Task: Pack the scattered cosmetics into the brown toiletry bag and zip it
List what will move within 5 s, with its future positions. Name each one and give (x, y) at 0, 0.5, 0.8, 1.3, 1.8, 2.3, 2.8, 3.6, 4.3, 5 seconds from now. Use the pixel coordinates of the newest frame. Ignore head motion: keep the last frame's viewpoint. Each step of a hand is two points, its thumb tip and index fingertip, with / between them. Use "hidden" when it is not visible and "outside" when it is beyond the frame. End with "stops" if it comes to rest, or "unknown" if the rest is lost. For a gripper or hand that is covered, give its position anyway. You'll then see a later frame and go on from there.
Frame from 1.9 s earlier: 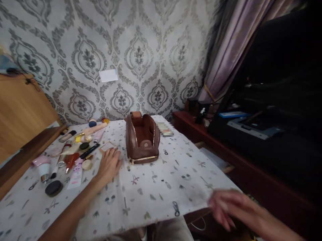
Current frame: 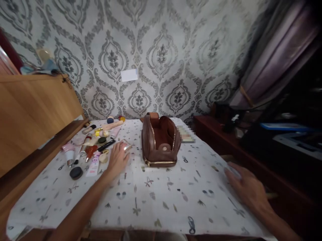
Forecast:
square gold compact with glittery lid: (125, 146) (124, 145) (128, 147) (129, 151) (130, 151) (129, 152) (131, 154) (129, 156) stops
left hand: (128, 153)/(129, 147) (126, 149)/(123, 141) (129, 153)/(125, 139) (129, 159)/(129, 143) (132, 161)/(125, 141) (132, 161)/(125, 142) (125, 152)/(128, 149) (121, 146)/(130, 153) (130, 153)/(131, 154) (129, 166)/(131, 152)
right hand: (223, 168)/(222, 165) (134, 167)/(132, 159) (135, 156)/(133, 151) (137, 155)/(133, 155) (136, 155)/(133, 154) (137, 154)/(133, 156) (137, 155)/(136, 148) (133, 159)/(134, 162) (132, 161)/(135, 167) (132, 160)/(134, 166)

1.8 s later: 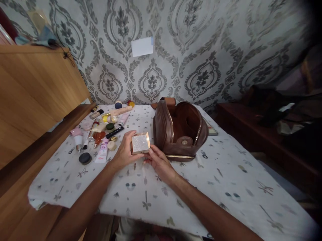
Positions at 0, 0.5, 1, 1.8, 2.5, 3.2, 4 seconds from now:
square gold compact with glittery lid: (141, 143) (140, 143) (142, 146) (139, 147) (140, 149) (140, 148) (156, 140)
left hand: (143, 154)/(136, 132) (143, 154)/(135, 132) (136, 145)/(139, 140) (131, 137)/(141, 145) (141, 146)/(142, 145) (141, 160)/(142, 144) (148, 144)/(150, 139)
right hand: (149, 149)/(144, 146) (151, 148)/(145, 148) (150, 149)/(147, 140) (145, 153)/(145, 155) (144, 155)/(147, 160) (144, 154)/(145, 159) (168, 145)/(159, 139)

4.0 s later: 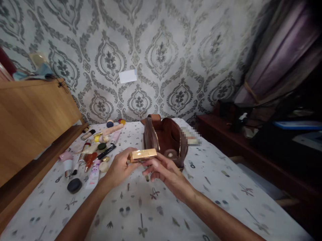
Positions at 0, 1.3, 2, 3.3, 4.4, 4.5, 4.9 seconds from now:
square gold compact with glittery lid: (144, 155) (173, 149) hidden hidden (159, 134) stops
left hand: (138, 160)/(139, 155) (158, 146)/(162, 130) (158, 149)/(162, 145) (158, 150)/(162, 147) stops
right hand: (152, 160)/(146, 155) (180, 157)/(179, 141) (157, 123)/(158, 124) unknown

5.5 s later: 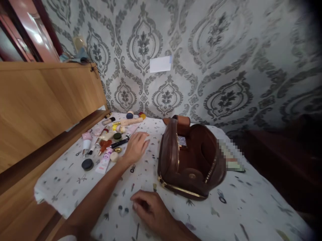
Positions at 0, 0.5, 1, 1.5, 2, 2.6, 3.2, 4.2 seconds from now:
black cosmetic tube with silver cap: (119, 143) (119, 143) (126, 133) (134, 141) (134, 151) (139, 148) (132, 149) (132, 149)
left hand: (151, 145)/(153, 137) (126, 142)/(130, 136) (127, 136)/(129, 132) (132, 133)/(133, 130) (140, 144)/(141, 142) (139, 149)/(141, 146) (137, 143)/(137, 142) (88, 136)/(85, 131)
right hand: (135, 205)/(128, 204) (136, 207)/(129, 208) (135, 203)/(131, 206) (144, 185)/(139, 185) (146, 185)/(139, 186) (144, 186)/(138, 186) (141, 186)/(137, 186) (139, 185)/(136, 187)

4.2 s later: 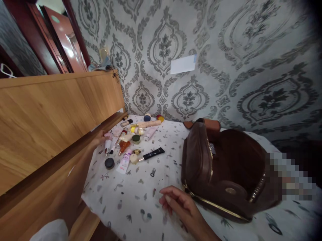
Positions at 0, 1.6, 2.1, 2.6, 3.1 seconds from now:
round pink compact: (116, 132) (122, 124) (148, 144) (159, 158) (162, 166)
left hand: (111, 136)/(108, 132) (122, 118)/(125, 122) (139, 135)/(153, 142) (158, 157)/(162, 152) (167, 182)/(164, 152)

